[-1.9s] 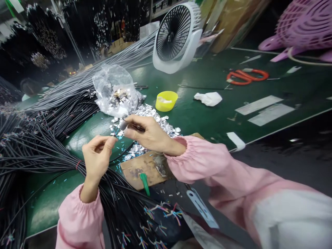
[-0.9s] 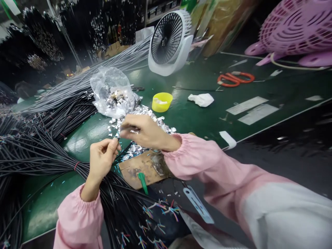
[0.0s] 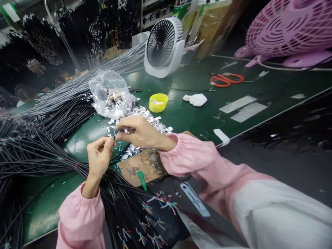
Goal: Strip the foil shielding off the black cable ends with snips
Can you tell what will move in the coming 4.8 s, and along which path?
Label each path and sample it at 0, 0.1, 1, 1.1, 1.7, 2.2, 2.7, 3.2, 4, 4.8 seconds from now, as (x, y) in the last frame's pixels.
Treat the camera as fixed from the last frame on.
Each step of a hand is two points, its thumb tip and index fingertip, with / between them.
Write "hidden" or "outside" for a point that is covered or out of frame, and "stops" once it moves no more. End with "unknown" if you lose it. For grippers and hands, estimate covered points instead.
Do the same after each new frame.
small dark snips: (127, 129) (130, 129) (138, 115) (134, 122) (135, 125) (134, 126) (134, 127) (130, 133) (132, 128) (130, 134)
black cable: (113, 139) (112, 139) (110, 139) (110, 138) (114, 140) (116, 140) (115, 140) (114, 139) (112, 141) (106, 140)
left hand: (114, 136)/(115, 148) (115, 136)/(116, 149) (113, 136)/(115, 144) (113, 136)/(114, 145) (116, 137)/(118, 144) (118, 138)/(118, 143) (116, 137)/(118, 143) (116, 139)/(115, 146) (110, 142)/(112, 147) (106, 140)/(108, 144)
right hand: (115, 129)/(125, 133) (111, 137)/(124, 141) (120, 117)/(123, 120) (117, 127)/(119, 131) (121, 130)/(122, 136) (123, 131)/(124, 137) (121, 132)/(122, 137) (118, 134)/(119, 134) (112, 136)/(125, 143) (116, 134)/(108, 136)

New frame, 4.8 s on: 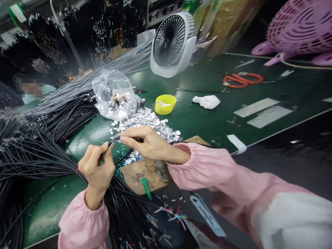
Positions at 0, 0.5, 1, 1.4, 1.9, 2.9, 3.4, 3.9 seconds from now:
small dark snips: (135, 139) (137, 138) (136, 138) (134, 138) (139, 131) (141, 135) (140, 135) (140, 130)
black cable: (109, 145) (112, 144) (111, 147) (120, 146) (121, 147) (118, 145) stops
left hand: (110, 145)/(111, 149) (112, 146)/(112, 147) (115, 140)/(114, 157) (122, 148)/(122, 152) (126, 147)/(124, 155) (123, 146)/(121, 152) (123, 146)/(119, 152) (122, 146)/(122, 152)
right hand: (120, 140)/(112, 141) (120, 139)/(113, 137) (120, 138)/(116, 141) (117, 143)/(131, 146) (121, 138)/(133, 145) (124, 135)/(124, 138) stops

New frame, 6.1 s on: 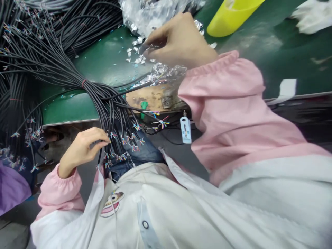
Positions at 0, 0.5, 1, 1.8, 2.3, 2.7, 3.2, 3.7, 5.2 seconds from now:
small dark snips: (157, 44) (153, 50) (150, 53) (145, 57) (115, 115) (112, 116) (169, 15) outside outside
black cable: hidden hidden (106, 153) (76, 135) (51, 128) (57, 37) (122, 25) (140, 9) (143, 28)
left hand: (107, 142)/(110, 144) (118, 147)/(119, 150) (103, 153)/(110, 153) (63, 137)/(69, 143) (34, 122)/(43, 126) outside/(54, 10) outside outside/(152, 20) (156, 26)/(150, 34)

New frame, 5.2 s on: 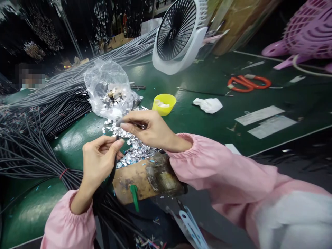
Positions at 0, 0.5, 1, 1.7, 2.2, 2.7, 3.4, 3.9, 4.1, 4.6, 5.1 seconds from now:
small dark snips: (139, 125) (135, 134) (139, 132) (135, 130) (139, 133) (150, 128) (148, 131) (143, 133) (139, 119) (125, 132) (125, 132)
black cable: (115, 141) (109, 140) (116, 139) (111, 136) (113, 137) (122, 148) (121, 146) (116, 145) (116, 138) (110, 135) (112, 135)
left hand: (124, 141)/(122, 144) (119, 138)/(111, 145) (123, 138)/(124, 148) (116, 134)/(117, 141) (119, 135)/(118, 143) (129, 146)/(118, 165) (132, 147)/(120, 155) (120, 142)/(117, 151) (122, 139)/(119, 142) (116, 137)/(113, 139) (116, 135)/(119, 142)
right hand: (120, 127)/(119, 129) (119, 137)/(114, 134) (124, 133)/(114, 129) (119, 133)/(113, 127) (120, 133)/(115, 130) (126, 138)/(121, 138) (126, 136)/(126, 142) (123, 134)/(127, 139) (120, 121)/(128, 125) (118, 133)/(120, 127) (118, 135)/(119, 128)

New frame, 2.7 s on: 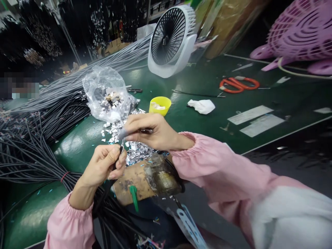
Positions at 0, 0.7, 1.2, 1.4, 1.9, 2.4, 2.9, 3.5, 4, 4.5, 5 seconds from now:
small dark snips: (145, 131) (144, 133) (140, 135) (136, 122) (123, 134) (123, 135) (138, 131) (135, 121) (132, 131) (136, 137) (135, 136)
black cable: (120, 150) (120, 148) (115, 147) (114, 141) (109, 138) (110, 138) (114, 141) (120, 147) (107, 144) stops
left hand: (126, 147)/(117, 166) (129, 149)/(118, 156) (119, 144)/(116, 153) (120, 141)/(118, 144) (115, 139)/(112, 142) (115, 138)/(117, 144) (118, 143)/(115, 147) (127, 146)/(117, 154) (107, 143)/(107, 152) (103, 145)/(108, 151) (108, 144)/(110, 148)
right hand: (124, 141)/(119, 140) (124, 139)/(125, 144) (121, 136)/(125, 142) (118, 124)/(126, 127) (116, 136)/(119, 130) (116, 137)/(118, 130) (119, 134)/(122, 138) (123, 138)/(127, 138) (117, 137)/(115, 133) (118, 137)/(113, 141) (118, 136)/(114, 139)

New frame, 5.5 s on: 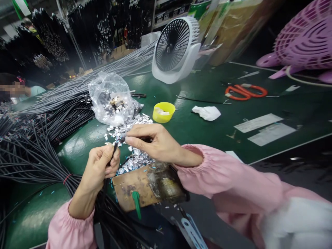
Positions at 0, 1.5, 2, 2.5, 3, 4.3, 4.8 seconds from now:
small dark snips: (142, 139) (147, 130) (138, 136) (141, 139) (141, 140) (139, 140) (139, 143)
black cable: (114, 149) (125, 149) (111, 143) (112, 145) (113, 145) (118, 147) (121, 147)
left hand: (119, 143)/(115, 162) (129, 149)/(129, 155) (117, 146)/(113, 137) (118, 148)/(115, 141) (118, 150)/(115, 142) (123, 147)/(121, 155) (124, 148)/(123, 155)
right hand: (124, 139)/(124, 145) (128, 142)/(130, 143) (123, 137)/(114, 134) (123, 140)/(117, 145) (123, 141)/(117, 146) (121, 144)/(132, 148) (129, 144)/(131, 150)

